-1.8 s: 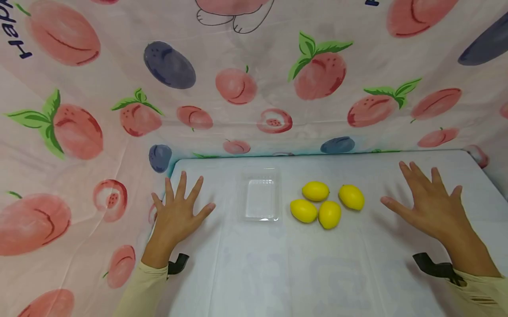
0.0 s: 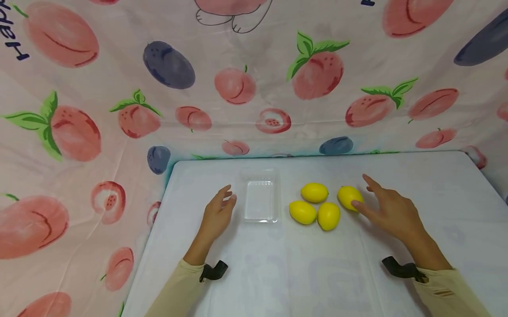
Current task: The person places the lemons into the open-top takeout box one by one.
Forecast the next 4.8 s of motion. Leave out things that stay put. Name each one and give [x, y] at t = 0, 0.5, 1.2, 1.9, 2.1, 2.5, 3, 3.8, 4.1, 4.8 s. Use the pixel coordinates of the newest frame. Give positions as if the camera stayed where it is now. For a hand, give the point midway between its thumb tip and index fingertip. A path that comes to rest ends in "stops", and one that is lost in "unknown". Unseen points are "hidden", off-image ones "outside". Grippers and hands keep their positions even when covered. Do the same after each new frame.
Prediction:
yellow lemon: [350, 198] [350, 198] [350, 198] [350, 197] [350, 197] [351, 197] [351, 196] [352, 191] [349, 190] [329, 180]
left hand: [235, 190] [240, 187] [241, 185] [241, 186] [241, 186] [241, 187] [240, 186] [245, 188] stops
right hand: [358, 189] [351, 194] [349, 196] [349, 195] [349, 195] [349, 196] [350, 194] [352, 190] [348, 188] [328, 178]

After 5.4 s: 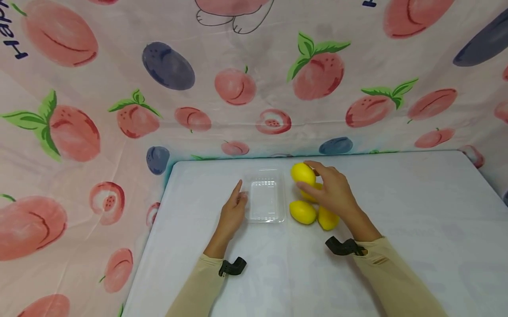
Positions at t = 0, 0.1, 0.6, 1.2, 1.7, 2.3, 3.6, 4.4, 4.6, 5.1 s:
yellow lemon: [303, 175] [299, 174] [278, 175] [263, 176] [259, 177] [258, 182] [259, 184] [262, 189] stops
right hand: [302, 173] [297, 173] [277, 173] [260, 173] [257, 174] [256, 178] [257, 181] [261, 175] [269, 171] [301, 166]

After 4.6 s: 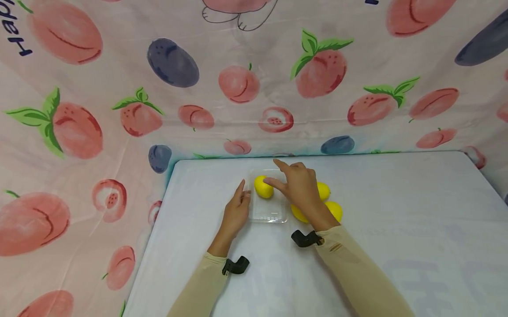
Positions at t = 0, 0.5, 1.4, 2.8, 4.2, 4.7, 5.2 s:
yellow lemon: [321, 191] [321, 191] [321, 191] [316, 194] [307, 190] [295, 191] [281, 196]
right hand: [271, 170] [303, 165] [317, 186] [313, 191] [303, 187] [290, 190] [276, 194]

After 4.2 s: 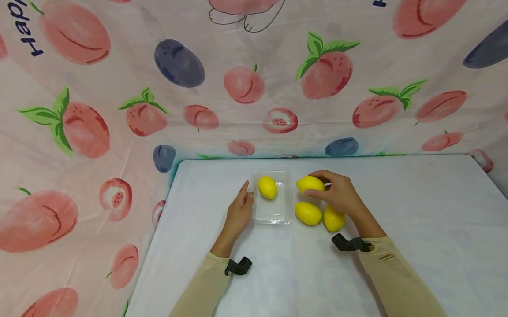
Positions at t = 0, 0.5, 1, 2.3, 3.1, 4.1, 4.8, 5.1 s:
yellow lemon: [310, 186] [298, 187] [285, 191] [270, 202] stops
right hand: [307, 184] [294, 186] [280, 190] [267, 202] [266, 204] [265, 202] [285, 180] [304, 176]

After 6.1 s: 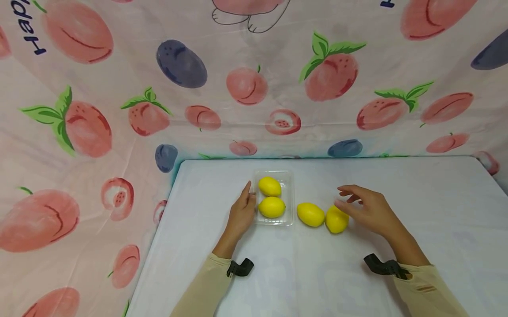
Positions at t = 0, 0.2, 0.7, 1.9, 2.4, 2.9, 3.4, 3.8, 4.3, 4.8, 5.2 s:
yellow lemon: [337, 219] [337, 219] [337, 219] [336, 222] [338, 221] [339, 212] [334, 199] [317, 191] [296, 184] [287, 184] [283, 185]
right hand: [336, 196] [339, 200] [339, 208] [337, 215] [339, 214] [339, 206] [333, 195] [316, 187] [295, 180] [287, 178] [284, 179]

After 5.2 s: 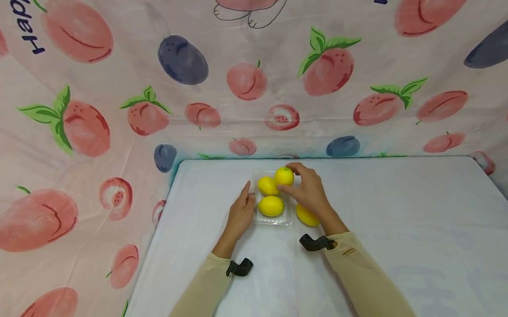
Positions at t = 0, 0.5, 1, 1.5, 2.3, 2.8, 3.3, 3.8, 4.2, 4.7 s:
right hand: [283, 176] [282, 178] [280, 178] [281, 173] [281, 169] [281, 171] [281, 171] [281, 173] [281, 170] [286, 165]

